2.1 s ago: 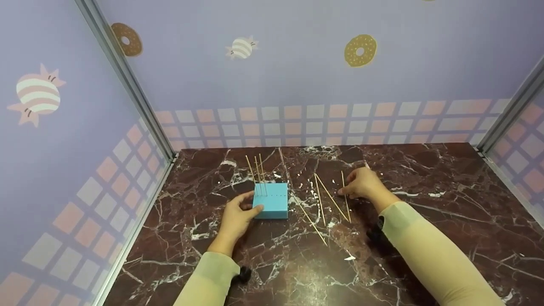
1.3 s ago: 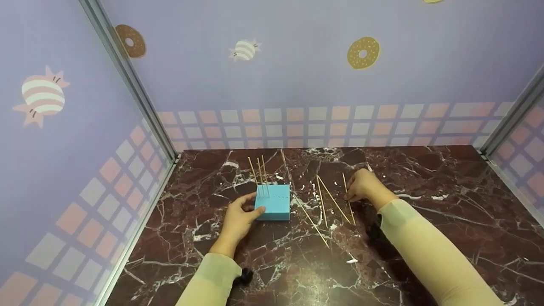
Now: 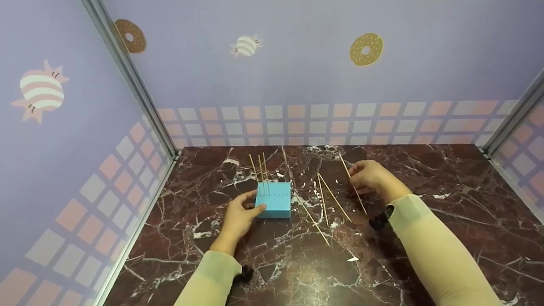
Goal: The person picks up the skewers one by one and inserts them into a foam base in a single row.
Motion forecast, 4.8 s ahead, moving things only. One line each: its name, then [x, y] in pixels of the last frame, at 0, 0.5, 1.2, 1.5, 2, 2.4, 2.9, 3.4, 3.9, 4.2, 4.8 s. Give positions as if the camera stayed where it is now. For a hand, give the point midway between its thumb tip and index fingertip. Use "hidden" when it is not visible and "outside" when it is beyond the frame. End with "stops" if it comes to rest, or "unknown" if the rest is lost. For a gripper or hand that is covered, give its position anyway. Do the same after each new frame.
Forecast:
thin wooden skewer: [353, 184] [349, 176] [338, 165] [329, 164] [317, 162] [306, 163] [291, 162] [278, 168] [274, 170] [272, 171] [271, 174]
right hand: [347, 177] [342, 170] [334, 162] [325, 162] [312, 162] [302, 163] [286, 162] [274, 167] [270, 168] [269, 171] [267, 176]

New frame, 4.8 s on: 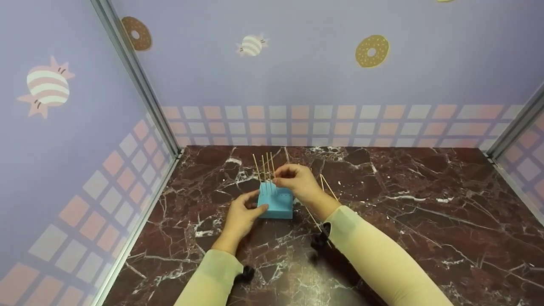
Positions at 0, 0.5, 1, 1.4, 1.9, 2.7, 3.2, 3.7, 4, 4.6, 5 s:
thin wooden skewer: [337, 198] [337, 198] [337, 198] [337, 198] [337, 198] [337, 198] [337, 198] [340, 200] [342, 199] [340, 198] [340, 188]
right hand: [270, 176] [270, 177] [270, 176] [272, 176] [300, 169] [333, 171] [332, 193] [336, 195] [338, 194] [338, 194] [336, 185]

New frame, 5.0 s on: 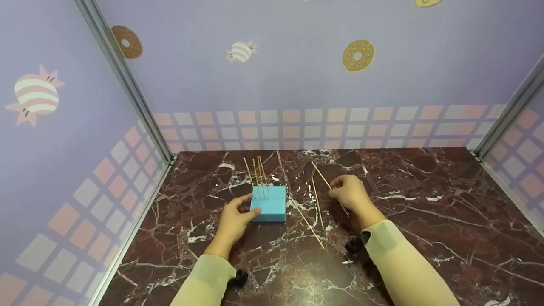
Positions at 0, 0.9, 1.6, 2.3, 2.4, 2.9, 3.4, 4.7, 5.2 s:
thin wooden skewer: [331, 189] [328, 168] [294, 161] [276, 169] [275, 170] [273, 173] stops
right hand: [328, 187] [326, 171] [291, 164] [273, 172] [272, 173] [270, 175] [269, 176] [268, 183] [272, 180]

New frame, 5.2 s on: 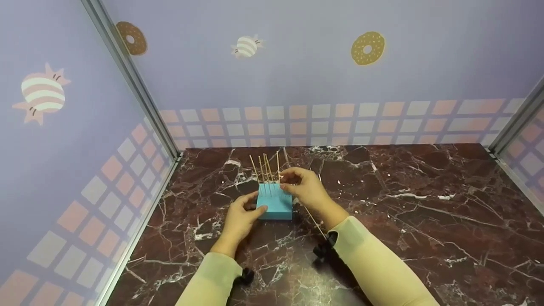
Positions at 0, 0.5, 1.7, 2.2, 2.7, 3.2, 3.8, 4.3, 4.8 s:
thin wooden skewer: [324, 196] [324, 196] [325, 201] [327, 201] [326, 200] [327, 198] [329, 200] [329, 190] [326, 176]
right hand: [278, 178] [304, 169] [320, 195] [323, 194] [324, 194] [324, 196] [329, 198] [325, 187] [319, 170]

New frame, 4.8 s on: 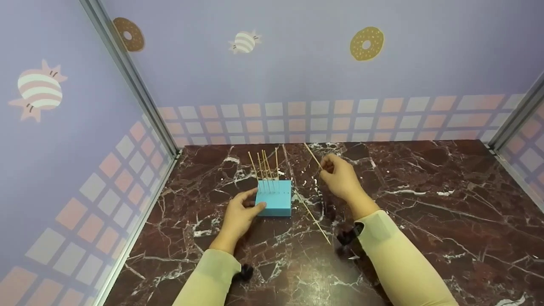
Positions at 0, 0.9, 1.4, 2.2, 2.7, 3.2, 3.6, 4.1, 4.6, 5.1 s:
thin wooden skewer: [323, 171] [311, 167] [300, 160] [287, 165] [285, 167] [285, 168] stops
right hand: [318, 167] [306, 164] [295, 164] [282, 168] [280, 171] [280, 171] [280, 175] stops

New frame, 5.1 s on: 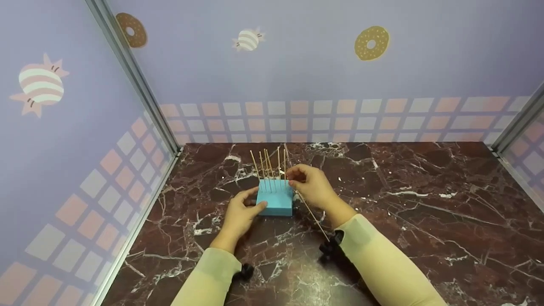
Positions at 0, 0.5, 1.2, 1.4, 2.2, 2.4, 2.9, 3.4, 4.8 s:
thin wooden skewer: [314, 218] [314, 218] [315, 218] [313, 215] [316, 215] [316, 215] [317, 202] [317, 182] [293, 166]
right hand: [285, 176] [305, 194] [306, 206] [306, 206] [310, 206] [310, 205] [309, 193] [311, 170] [288, 160]

